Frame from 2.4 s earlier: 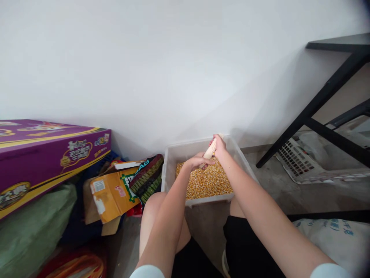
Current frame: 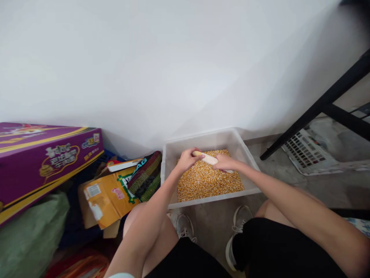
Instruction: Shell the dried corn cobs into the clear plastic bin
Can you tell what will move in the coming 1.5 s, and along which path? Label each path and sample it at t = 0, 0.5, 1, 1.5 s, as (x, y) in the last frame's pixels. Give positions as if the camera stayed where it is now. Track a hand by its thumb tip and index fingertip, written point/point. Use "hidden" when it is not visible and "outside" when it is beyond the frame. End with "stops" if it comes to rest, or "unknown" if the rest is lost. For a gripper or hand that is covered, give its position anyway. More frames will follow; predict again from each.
pale, nearly shelled corn cob: (213, 161) (216, 168) (217, 168) (206, 156)
left hand: (204, 155)/(201, 154) (200, 146)/(200, 155) (199, 144)/(199, 156) (193, 141)/(193, 148)
right hand: (214, 168)/(215, 167) (199, 157)/(200, 161) (202, 154)/(200, 162) (202, 161)/(203, 157)

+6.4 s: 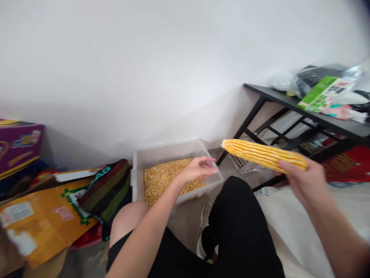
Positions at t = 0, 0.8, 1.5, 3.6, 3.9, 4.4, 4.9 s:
full yellow corn cob: (264, 155) (179, 154) (180, 158) (176, 183) (172, 177) (174, 171) (177, 169)
left hand: (214, 171)/(214, 162) (169, 143)/(167, 138) (169, 141)/(168, 141) unknown
right hand: (264, 163)/(266, 154) (185, 165)/(180, 162) (186, 168)/(181, 161) (186, 185)/(183, 181) (184, 181)/(177, 171) (185, 174)/(179, 162) (187, 170)/(178, 160)

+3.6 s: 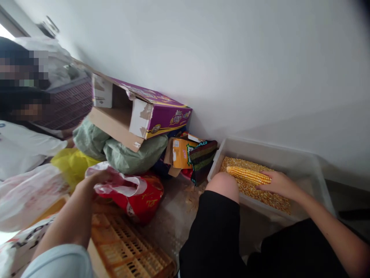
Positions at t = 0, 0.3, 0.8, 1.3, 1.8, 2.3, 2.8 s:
full yellow corn cob: (249, 175) (248, 169) (252, 163) (257, 162) (252, 166) (256, 162) (256, 162)
right hand: (259, 184)/(258, 179) (260, 180)/(256, 167) (264, 173)/(261, 158) (268, 171)/(262, 156) (268, 175)/(257, 159) (272, 173)/(267, 158) (274, 173)/(268, 157)

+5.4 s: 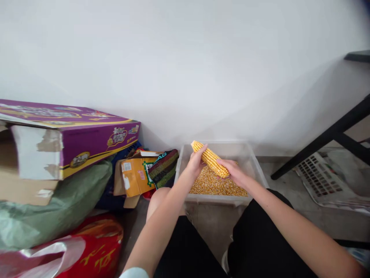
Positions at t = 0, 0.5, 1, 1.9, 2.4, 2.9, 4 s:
full yellow corn cob: (210, 159) (205, 160) (203, 160) (201, 156) (202, 155) stops
left hand: (206, 146)/(207, 149) (205, 144)/(204, 148) (201, 143)/(200, 148) (197, 142)/(195, 147) (196, 142)/(195, 146) (196, 139)/(195, 143) (201, 139)/(199, 143)
right hand: (217, 161)/(213, 164) (212, 167)/(212, 168) (214, 173)/(204, 165) (215, 171)/(211, 165) (218, 168)/(211, 161) (215, 164)/(213, 163) (216, 168)/(211, 163)

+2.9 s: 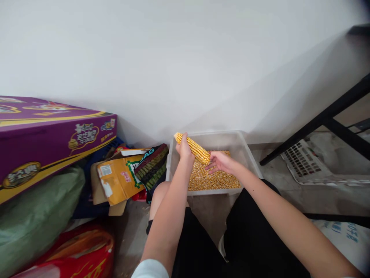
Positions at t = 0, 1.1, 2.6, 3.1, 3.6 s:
right hand: (210, 161)/(208, 159) (210, 164)/(205, 159) (203, 160)/(203, 158) (203, 162)/(203, 157) (203, 164)/(205, 161)

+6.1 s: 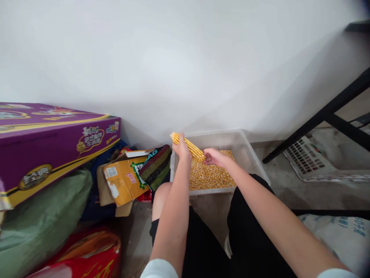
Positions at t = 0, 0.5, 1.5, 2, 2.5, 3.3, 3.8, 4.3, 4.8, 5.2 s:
right hand: (204, 156)/(204, 155) (202, 156)/(203, 156) (203, 159)/(204, 157) (205, 160)/(206, 157) (205, 158)/(205, 157) (201, 154)/(202, 155) (201, 151)/(196, 150) (201, 155)/(196, 151) (197, 154)/(197, 154) (197, 156)/(193, 152)

